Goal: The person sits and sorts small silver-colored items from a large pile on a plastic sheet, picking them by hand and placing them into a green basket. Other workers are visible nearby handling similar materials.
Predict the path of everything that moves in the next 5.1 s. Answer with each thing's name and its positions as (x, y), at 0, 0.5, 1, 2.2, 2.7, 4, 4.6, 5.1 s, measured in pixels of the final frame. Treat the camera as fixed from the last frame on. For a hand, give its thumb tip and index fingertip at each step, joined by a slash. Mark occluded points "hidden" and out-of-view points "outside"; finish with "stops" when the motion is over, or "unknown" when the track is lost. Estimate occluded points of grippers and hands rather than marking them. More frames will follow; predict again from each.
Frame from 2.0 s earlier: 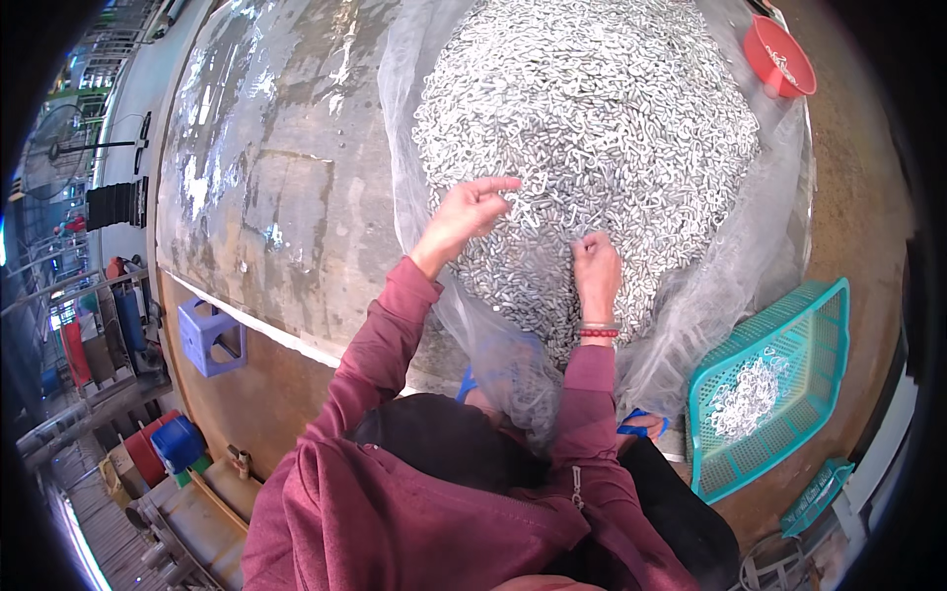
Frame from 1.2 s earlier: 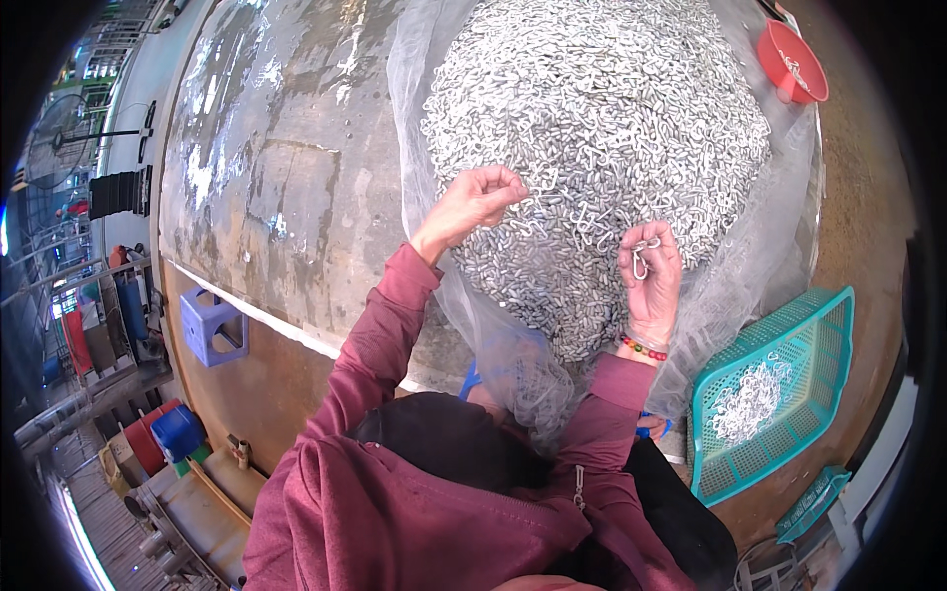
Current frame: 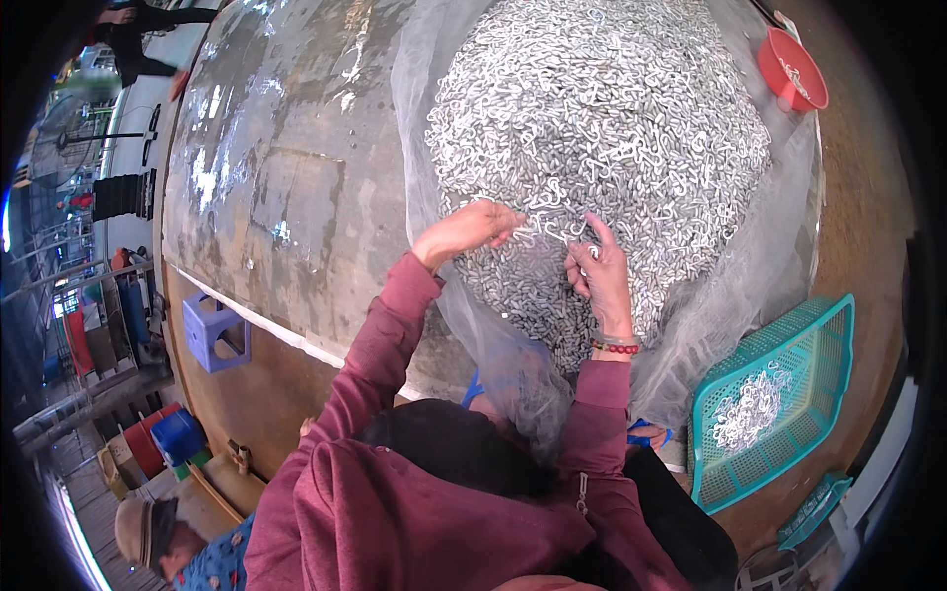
handful of silver metal hooks: hidden (496, 235) hidden hidden hidden (484, 218) (513, 233) (534, 244)
handful of silver metal hooks: (592, 253) (600, 246) (597, 267) (613, 245) hidden hidden (623, 260) hidden
left hand: (526, 218)/(504, 242) (518, 220)/(513, 233) (536, 244)/(525, 247) (543, 226)/(534, 230) (551, 224)/(546, 211) (503, 184)/(515, 190) (564, 214)/(556, 220) (558, 222)/(555, 225)
right hand: (575, 244)/(575, 223) (579, 243)/(579, 238) (592, 237)/(581, 232) (606, 224)/(611, 224) (574, 214)/(580, 220) (593, 229)/(595, 225) (621, 229)/(615, 225) (589, 232)/(594, 228)

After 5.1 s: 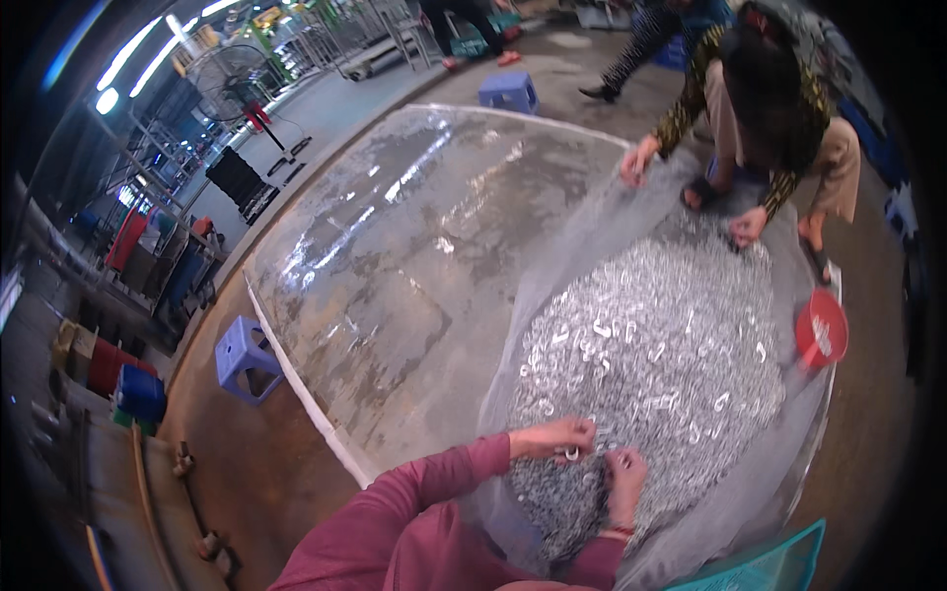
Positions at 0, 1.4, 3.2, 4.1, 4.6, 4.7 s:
handful of silver metal hooks: (573, 451) (562, 425) hidden hidden hidden hidden
left hand: (597, 440)/(593, 442) (581, 436)/(591, 424) (502, 277)/(510, 273) (400, 200)/(404, 197) (449, 169)/(458, 158) (563, 250)/(573, 250)
right hand: (613, 455)/(619, 453) (622, 480)/(631, 480) (694, 482)/(693, 478) (634, 474)/(628, 464) (647, 487)/(647, 481) (643, 484)/(647, 482)

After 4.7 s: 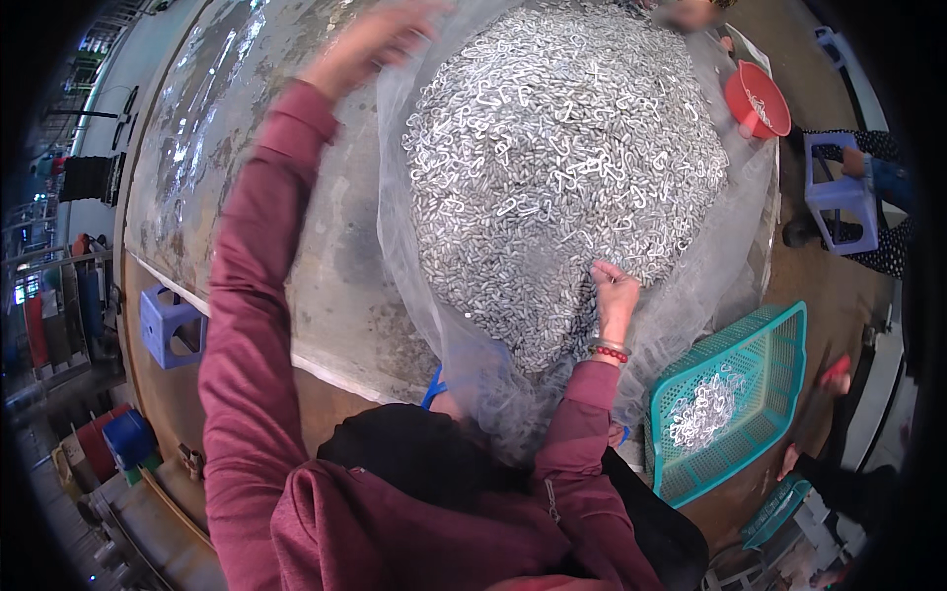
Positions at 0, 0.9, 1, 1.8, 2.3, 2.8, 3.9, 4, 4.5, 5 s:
handful of silver metal hooks: hidden hidden hidden (456, 204) (477, 218) (498, 233) hidden hidden hidden (504, 220)
handful of silver metal hooks: hidden (614, 262) (623, 264) (612, 261) (606, 259) (600, 252) (618, 250) (601, 244) (627, 286) (582, 247)
left hand: (409, 29)/(423, 27) (535, 216)/(529, 203) (533, 211)/(530, 205) (479, 179)/(481, 184) (497, 214)/(488, 211) (525, 219)/(533, 219) (544, 218)/(533, 218) (547, 210)/(531, 217) (552, 249)/(548, 248) (531, 183)/(519, 210)
right hand: (595, 265)/(599, 262) (611, 227)/(609, 248) (632, 233)/(627, 235) (583, 228)/(580, 225) (611, 242)/(603, 233) (580, 239)/(580, 232) (590, 236)/(584, 247) (588, 227)/(581, 242) (642, 267)/(640, 275) (562, 233)/(567, 238)

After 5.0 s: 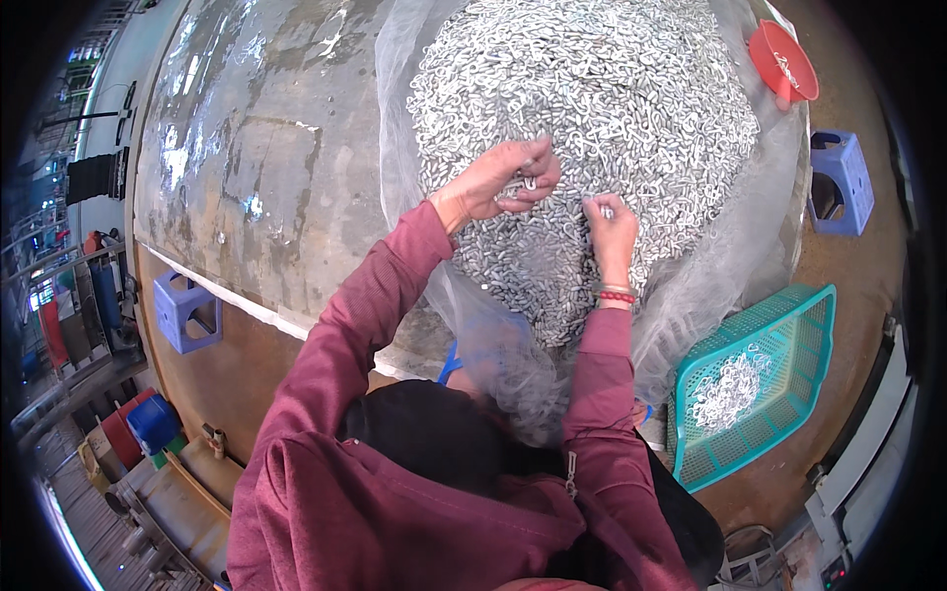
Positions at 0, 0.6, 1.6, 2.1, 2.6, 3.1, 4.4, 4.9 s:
handful of silver metal hooks: (519, 186) hidden hidden (471, 169) (458, 164) (565, 204) hidden hidden
handful of silver metal hooks: (607, 213) (650, 223) (593, 203) (567, 195) (598, 233) (569, 209) hidden hidden
left hand: (549, 144)/(536, 175) (557, 191)/(557, 190) (523, 187)/(517, 173) (482, 131)/(484, 153) (457, 121)/(467, 134) (594, 210)/(596, 198) (486, 193)/(487, 152) (552, 226)/(566, 191)
right hand: (585, 198)/(590, 203) (629, 200)/(622, 194) (567, 194)/(570, 193) (558, 188)/(565, 182) (607, 203)/(600, 213) (594, 182)/(571, 172) (532, 193)/(547, 158) (575, 246)/(574, 216)

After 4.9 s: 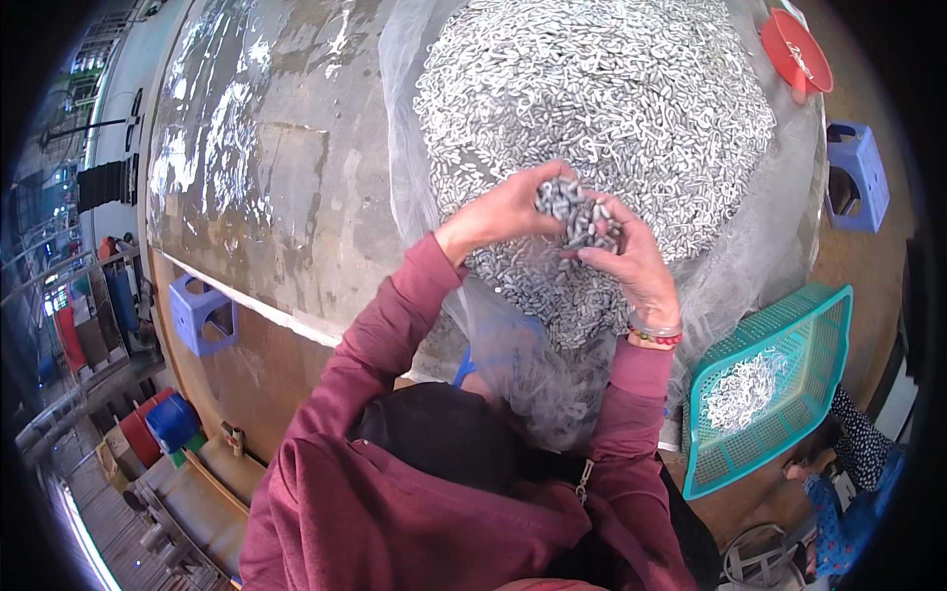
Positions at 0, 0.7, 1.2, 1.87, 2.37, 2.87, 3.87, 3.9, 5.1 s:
handful of silver metal hooks: hidden hidden hidden hidden hidden (494, 153) (491, 192) (493, 194) (464, 177)
left hand: (564, 230)/(578, 193) (541, 196)/(554, 173) (529, 196)/(523, 191) (500, 144)/(500, 163) (522, 193)/(513, 184) (494, 164)/(501, 160) (496, 173)/(510, 181) (495, 175)/(509, 183) (448, 168)/(452, 181)
right hand: (588, 250)/(588, 218) (618, 204)/(607, 193) (561, 191)/(576, 188) (551, 194)/(563, 187) (583, 182)/(573, 172) (568, 195)/(572, 201) (583, 201)/(575, 197) (578, 200)/(572, 198) (598, 191)/(601, 198)

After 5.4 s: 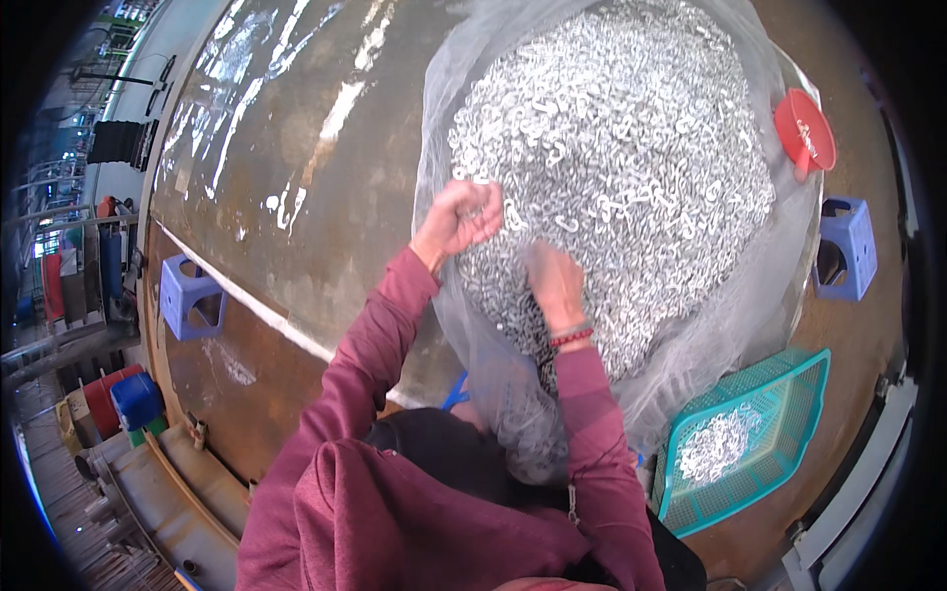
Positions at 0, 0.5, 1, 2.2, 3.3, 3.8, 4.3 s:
handful of silver metal hooks: (473, 216) hidden hidden hidden (499, 191) (503, 197) (507, 204)
handful of silver metal hooks: (611, 263) (599, 263) hidden hidden (630, 228) (621, 246) (610, 267)
left hand: (476, 186)/(461, 209) (484, 178)/(461, 168) (529, 219)/(525, 217) (512, 197)/(507, 207) (497, 162)/(501, 186) (537, 215)/(528, 212) (516, 185)/(512, 205)
right hand: (526, 257)/(537, 253) (594, 238)/(591, 238) (537, 241)/(542, 246) (565, 237)/(569, 242) (609, 208)/(617, 207) (567, 236)/(569, 238) (625, 230)/(608, 239)

